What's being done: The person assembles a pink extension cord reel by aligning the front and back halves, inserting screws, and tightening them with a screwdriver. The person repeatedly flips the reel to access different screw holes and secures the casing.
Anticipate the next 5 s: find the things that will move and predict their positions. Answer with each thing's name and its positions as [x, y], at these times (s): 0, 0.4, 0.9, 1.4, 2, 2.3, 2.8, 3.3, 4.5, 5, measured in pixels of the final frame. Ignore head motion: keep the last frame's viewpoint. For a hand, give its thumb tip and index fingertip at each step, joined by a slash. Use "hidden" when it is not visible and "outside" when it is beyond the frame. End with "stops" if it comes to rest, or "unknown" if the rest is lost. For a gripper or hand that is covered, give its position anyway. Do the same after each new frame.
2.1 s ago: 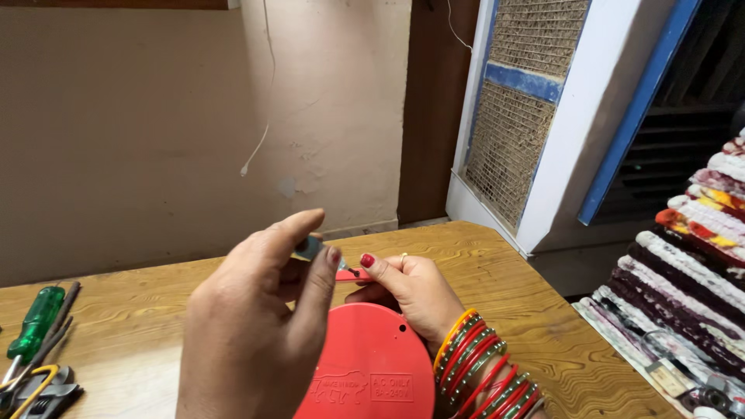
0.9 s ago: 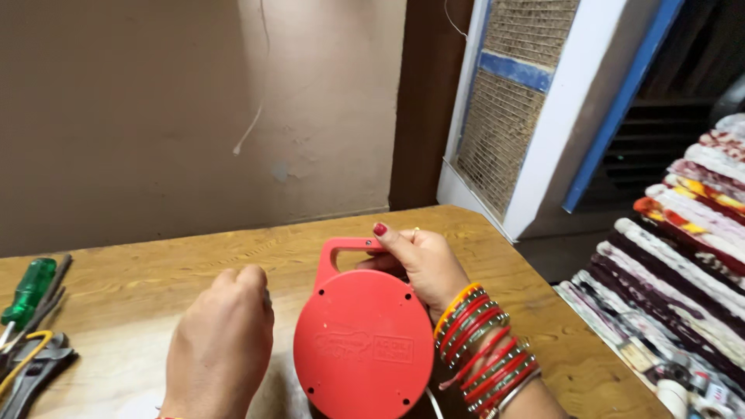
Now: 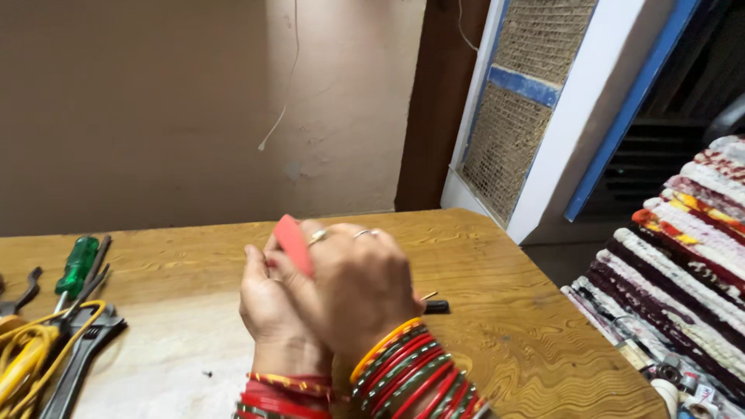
pink extension cord reel: [305, 258] [335, 275] [365, 273] [388, 295] [393, 305] [394, 309] [390, 315] [383, 322] [378, 294] [395, 291]
small clear blue tester screwdriver: [313, 342] [304, 345] [290, 351] stops
left hand: [245, 250]/[291, 220] [249, 259]/[287, 231] [238, 261]/[261, 253] [195, 353]/[213, 352] [183, 364]/[198, 358] [190, 352]/[202, 343] [315, 273]/[298, 267] [335, 285]/[349, 289] [334, 293]/[339, 284] [291, 300]/[278, 303]
right hand: [278, 258]/[309, 228] [264, 282]/[287, 244] [382, 194]/[373, 193] [429, 207]/[415, 219] [426, 215]/[415, 227] [426, 218]/[415, 230] [425, 218]/[412, 227] [428, 218]/[400, 231] [411, 265]/[395, 258] [423, 265]/[412, 261]

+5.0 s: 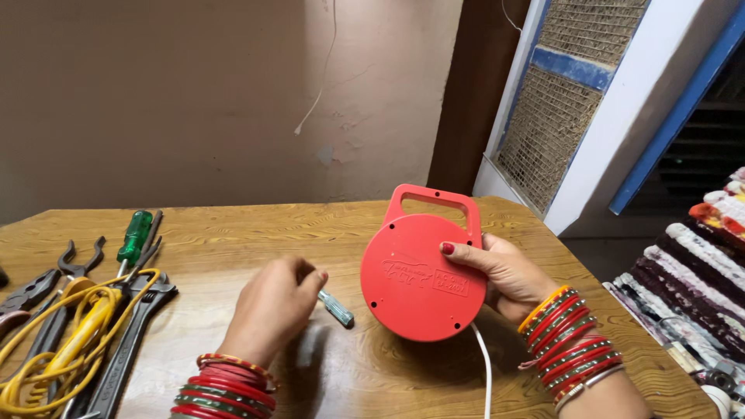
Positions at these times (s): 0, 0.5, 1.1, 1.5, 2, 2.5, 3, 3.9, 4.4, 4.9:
pink extension cord reel: [424, 270] [429, 267] [432, 249] [434, 245] [430, 246] stops
small clear blue tester screwdriver: [329, 303] [319, 294] [292, 265] [311, 249] [328, 251] [326, 253] [330, 255] [335, 253] [328, 257] [328, 258]
left hand: [322, 274]/[310, 276] [350, 303]/[318, 288] [299, 253]/[298, 238] [337, 254]/[334, 233] [343, 257]/[340, 236] [341, 258]/[337, 238] [344, 258]/[338, 234] [344, 255]/[339, 225] [342, 245]/[326, 245] [343, 246]/[329, 248]
right hand: [453, 245]/[441, 242] [459, 247]/[447, 234] [459, 231]/[455, 224] [459, 229]/[457, 223] [457, 229]/[454, 223] [453, 229]/[451, 224] stops

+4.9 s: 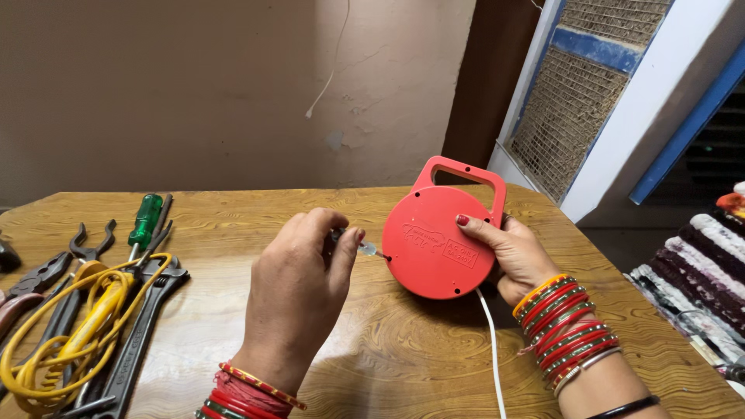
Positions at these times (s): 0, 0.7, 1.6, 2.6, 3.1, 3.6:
left hand: [358, 232]/[342, 233] [358, 237]/[344, 211] [356, 237]/[356, 215] [344, 230]/[346, 193] [359, 230]/[349, 215] [358, 230]/[345, 216]

